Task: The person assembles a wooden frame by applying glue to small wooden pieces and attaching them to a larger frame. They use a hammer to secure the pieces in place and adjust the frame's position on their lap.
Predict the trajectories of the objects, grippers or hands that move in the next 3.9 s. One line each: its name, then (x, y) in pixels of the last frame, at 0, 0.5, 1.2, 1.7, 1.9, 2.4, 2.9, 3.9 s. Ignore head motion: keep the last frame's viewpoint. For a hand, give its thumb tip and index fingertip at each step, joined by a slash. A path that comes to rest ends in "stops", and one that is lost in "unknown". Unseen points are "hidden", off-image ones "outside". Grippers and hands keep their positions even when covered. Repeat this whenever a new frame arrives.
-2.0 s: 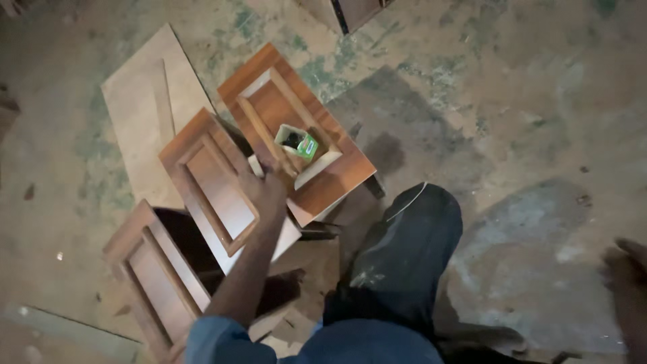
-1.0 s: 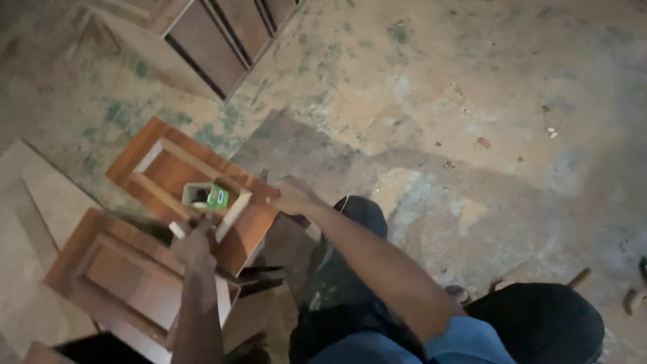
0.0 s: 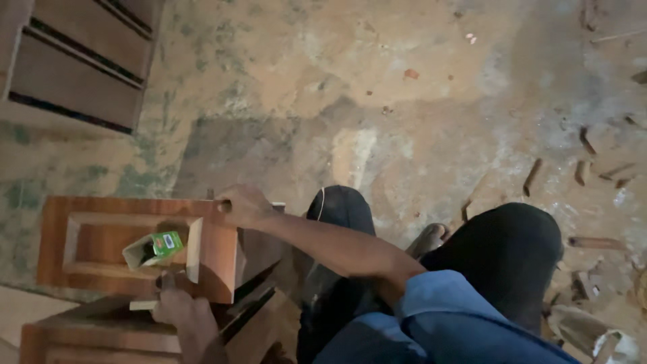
reddish-brown wooden drawer with framed front: (133, 243) (203, 131) (379, 85) (404, 133) stops
small green cardboard box of nails: (154, 249) (222, 143) (386, 107) (412, 161) (410, 163) (412, 104) stops
small rectangular wooden block: (143, 304) (189, 186) (327, 104) (350, 155) (350, 145) (372, 149) (404, 160) (394, 162)
short mitred wooden moulding piece: (194, 250) (256, 164) (388, 147) (411, 201) (412, 203) (412, 203) (412, 203) (429, 220)
short mitred wooden moulding piece: (71, 243) (150, 98) (379, 4) (401, 47) stops
left hand: (162, 269)/(167, 268) (221, 170)/(216, 172) (352, 117)/(355, 117) (372, 161)/(367, 160) (364, 153)/(349, 131) (384, 158)/(377, 134) (413, 171)/(417, 157) (425, 231)/(430, 218)
right hand: (223, 203)/(217, 200) (299, 140)/(294, 132) (438, 178)/(437, 161) (453, 238)/(467, 222) (434, 210)/(450, 183) (407, 132)/(429, 107) (484, 131)/(507, 97) outside

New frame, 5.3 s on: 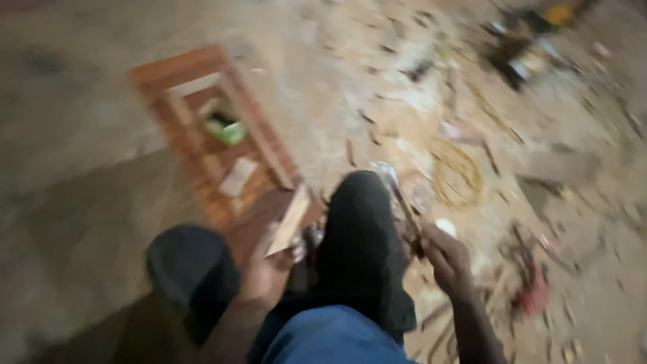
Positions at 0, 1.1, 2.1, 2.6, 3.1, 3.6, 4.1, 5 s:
short mitred wooden moulding piece: (289, 220) (273, 215) (267, 200) (267, 214) (266, 219) (267, 210) (275, 218) (290, 219)
flat wooden glue stick: (404, 207) (289, 239) (295, 222) (312, 214) (309, 226) (287, 224) (291, 221) (328, 158)
left hand: (271, 225)/(292, 223) (254, 223)/(280, 226) (264, 226)/(260, 194) (247, 222)/(268, 201) (242, 224)/(265, 210) (249, 217)/(272, 219) (255, 222)/(280, 221) (273, 227)/(297, 218)
right hand: (424, 238)/(412, 237) (351, 239)/(347, 229) (366, 237)/(351, 219) (369, 239)/(353, 225) (356, 238)/(349, 248) (348, 235)/(340, 228) (345, 235)/(338, 224) (354, 203)/(360, 180)

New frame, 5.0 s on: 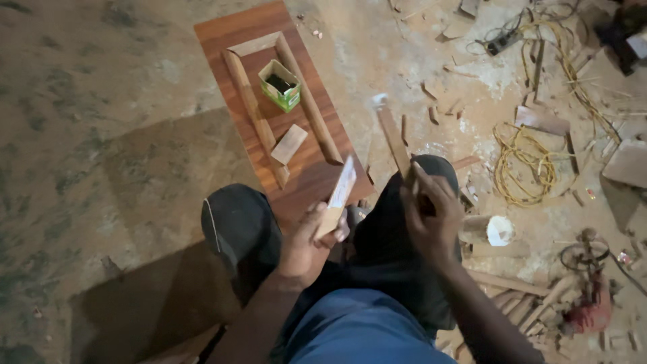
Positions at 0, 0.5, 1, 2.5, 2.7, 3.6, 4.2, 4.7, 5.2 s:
short mitred wooden moulding piece: (337, 198) (331, 197) (289, 210) (281, 203) (287, 203) (280, 199) (299, 205) (296, 208) (292, 208)
flat wooden glue stick: (394, 140) (395, 175) (325, 218) (333, 208) (321, 205) (296, 253) (351, 173) (328, 204) (338, 208)
left hand: (318, 205)/(343, 198) (311, 202)/(314, 177) (278, 179)/(293, 171) (277, 173)/(289, 167) (282, 172)/(293, 164) (269, 163)/(281, 160) (285, 201)/(287, 182) (292, 218)/(292, 198) (275, 209)/(284, 194)
right hand: (406, 189)/(416, 166) (353, 225)/(360, 209) (349, 252)/(340, 220) (368, 235)/(355, 224) (357, 229)/(343, 214) (346, 265)/(326, 249) (322, 240)/(333, 204) (352, 240)/(341, 241) (382, 234)/(361, 210)

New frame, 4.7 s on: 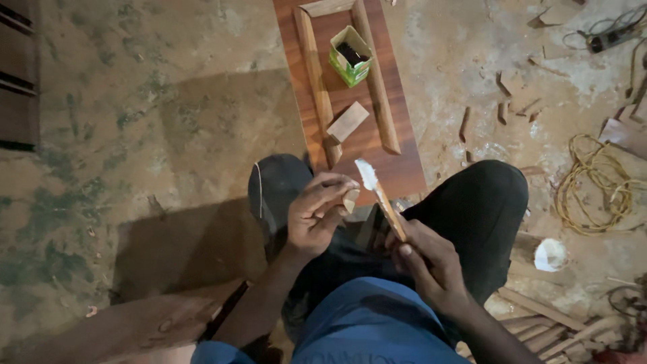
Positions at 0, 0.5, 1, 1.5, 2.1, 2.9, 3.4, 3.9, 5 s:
short mitred wooden moulding piece: (350, 198) (347, 199) (350, 197) (311, 166) (321, 174) (327, 181) (334, 183) (328, 185) (362, 172)
flat wooden glue stick: (383, 200) (391, 206) (384, 193) (392, 185) (365, 211) (376, 187) (400, 172) (388, 240) (549, 267)
left hand: (343, 208)/(347, 188) (328, 195)/(342, 183) (334, 199)/(345, 181) (303, 179)/(312, 153) (310, 179)/(323, 155) (315, 194)/(326, 162) (322, 196)/(331, 166) (315, 199)/(327, 173) (367, 185)/(358, 170)
right hand: (401, 244)/(390, 242) (434, 243)/(417, 214) (422, 229)/(418, 207) (404, 235)/(387, 227) (386, 247)/(389, 226) (403, 227)/(407, 207) (426, 219)/(433, 201) (433, 268)/(413, 241) (549, 288)/(553, 284)

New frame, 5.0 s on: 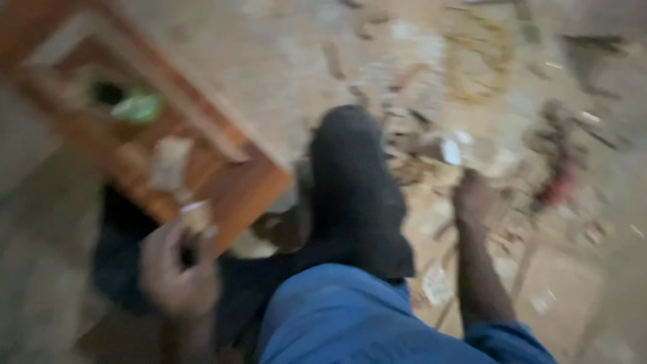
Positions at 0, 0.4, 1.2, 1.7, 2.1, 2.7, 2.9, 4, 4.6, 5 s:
short mitred wooden moulding piece: (196, 222) (221, 201) (227, 178) (218, 185) (216, 188) (208, 186) (206, 187) (232, 188) stops
flat wooden glue stick: (455, 162) (456, 157) (456, 169) (457, 177) stops
left hand: (212, 230)/(189, 224) (214, 216)/(200, 202) (218, 188)/(206, 174) (196, 200)/(173, 183) (174, 210)/(159, 205) (163, 215)/(152, 215) (171, 223)/(154, 223) (183, 236)/(171, 222) (210, 238)/(187, 222) (141, 207)/(122, 199)
right hand: (463, 180)/(465, 173) (451, 175)/(457, 169) (394, 107)/(398, 95) (235, 170)/(216, 168) (229, 168)/(221, 167) (232, 174)/(212, 170) (238, 188)/(213, 172) (234, 233)/(228, 222) (204, 240)/(199, 229) (271, 149)/(283, 144)

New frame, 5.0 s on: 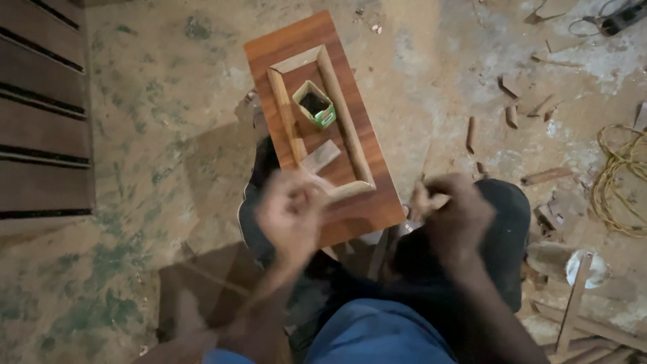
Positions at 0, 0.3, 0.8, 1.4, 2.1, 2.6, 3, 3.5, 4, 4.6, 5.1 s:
short mitred wooden moulding piece: (297, 60) (305, 59) (310, 118) (319, 216) (404, 251) (375, 237) (389, 251) (385, 239) (402, 235) (394, 258) (363, 266)
flat wooden glue stick: (572, 303) (572, 303) (587, 291) (604, 275) (435, 217) (420, 248) (435, 208) (431, 237) (446, 223) (443, 245) (396, 252)
left hand: (316, 184)/(309, 173) (284, 65)/(283, 54) unknown
right hand: (419, 184)/(432, 183) (510, 230)/(520, 211) (577, 303)/(616, 307) (617, 297)/(608, 291) (481, 281)/(470, 261) (478, 302)/(464, 284) (490, 266)/(479, 252) (483, 277)/(470, 266) (429, 287)/(433, 262) (412, 308)/(415, 288) (424, 310)/(414, 280)

